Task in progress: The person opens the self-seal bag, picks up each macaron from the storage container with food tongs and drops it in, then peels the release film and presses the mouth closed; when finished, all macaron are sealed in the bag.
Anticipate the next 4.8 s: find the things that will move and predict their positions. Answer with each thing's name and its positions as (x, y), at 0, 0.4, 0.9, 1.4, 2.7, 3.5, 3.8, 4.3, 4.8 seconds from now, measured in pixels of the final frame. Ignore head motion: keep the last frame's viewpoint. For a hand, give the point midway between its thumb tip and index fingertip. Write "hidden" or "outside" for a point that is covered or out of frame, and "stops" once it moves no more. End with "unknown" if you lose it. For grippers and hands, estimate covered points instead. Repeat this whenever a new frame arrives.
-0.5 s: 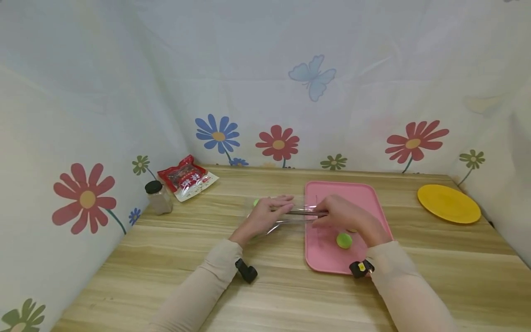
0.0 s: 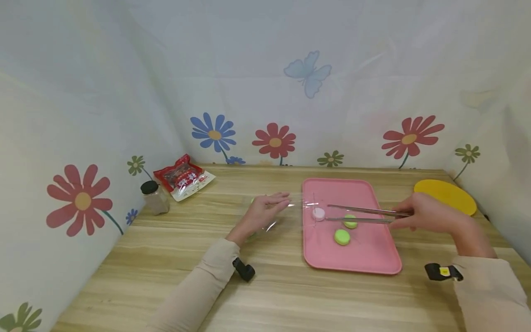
metal food tongs: (369, 216) (393, 224) (393, 215) (352, 212) (312, 206) (308, 206) (320, 207) (365, 212) (391, 233)
green macaron: (350, 221) (350, 221) (347, 210) (309, 209) hidden hidden (273, 208) stops
right hand: (379, 223) (404, 230) (404, 224) (360, 222) (314, 214) (312, 214) (324, 216) (376, 223) (409, 235)

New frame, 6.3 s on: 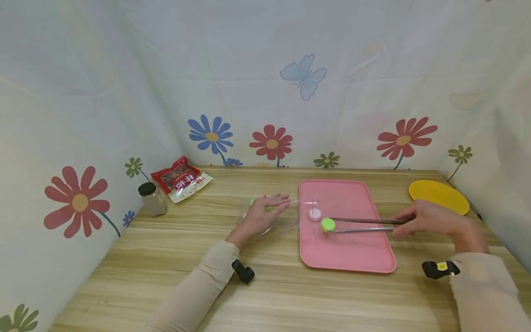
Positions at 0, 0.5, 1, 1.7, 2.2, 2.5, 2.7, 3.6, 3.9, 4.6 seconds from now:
metal food tongs: (370, 226) (339, 216) (313, 215) (307, 216) (312, 215) (331, 213) (341, 213) (355, 218) (362, 215) (353, 213)
green macaron: (328, 225) (298, 212) hidden hidden hidden hidden hidden hidden hidden hidden
right hand: (382, 227) (348, 220) (317, 221) (308, 222) (315, 221) (337, 218) (353, 218) (366, 223) (372, 221) (364, 216)

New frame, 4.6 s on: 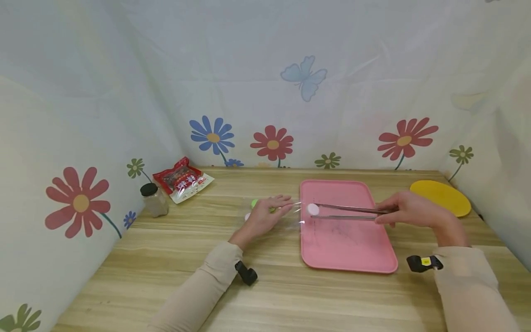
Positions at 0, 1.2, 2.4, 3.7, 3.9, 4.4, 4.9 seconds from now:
metal food tongs: (353, 213) (304, 224) (298, 225) (396, 203) (399, 212) (398, 216) (399, 218)
pale pink macaron: (313, 209) (264, 231) hidden (260, 233) stops
right hand: (365, 217) (312, 227) (310, 228) (398, 217) (396, 220) (392, 223) (369, 207)

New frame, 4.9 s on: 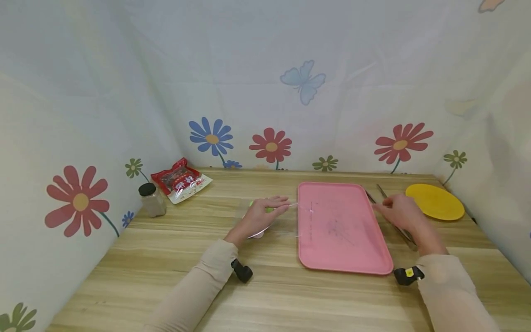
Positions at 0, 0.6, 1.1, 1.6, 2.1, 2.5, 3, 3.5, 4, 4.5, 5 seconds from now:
clear self-seal plastic bag: (275, 220) (276, 221) (274, 221) (275, 223) (272, 228) (270, 244) (265, 243) stops
green macaron: (269, 209) (269, 209) (269, 209) (269, 211) (260, 213) (255, 237) (244, 240) stops
green macaron: hidden hidden hidden (261, 218) (258, 223) (268, 241) (259, 242) stops
pale pink macaron: (258, 234) (258, 234) (258, 234) (257, 232) (259, 238) (286, 246) (277, 243) stops
green macaron: hidden hidden hidden hidden (246, 214) (250, 249) (243, 254) stops
pale pink macaron: hidden hidden hidden (249, 220) (247, 227) (270, 256) (263, 257) stops
green macaron: hidden hidden hidden (245, 231) (246, 244) (285, 260) (279, 258) stops
left hand: (284, 204) (283, 204) (282, 203) (283, 191) (265, 207) (245, 225) (243, 217) (240, 209) (237, 206) stops
right hand: (366, 209) (291, 230) (288, 235) (288, 236) (292, 232) (293, 211) (285, 207) (290, 207) (250, 181) (234, 197) (234, 200)

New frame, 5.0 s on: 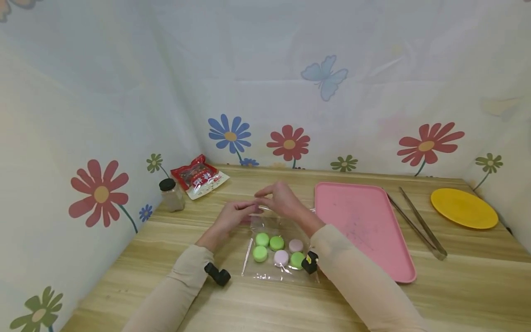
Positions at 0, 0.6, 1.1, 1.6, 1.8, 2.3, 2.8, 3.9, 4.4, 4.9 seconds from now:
clear self-seal plastic bag: (280, 243) (280, 243) (280, 241) (278, 232) (279, 232) (279, 232) (279, 232) (278, 233) (280, 239) (281, 237)
right hand: (251, 198) (249, 195) (267, 179) unknown

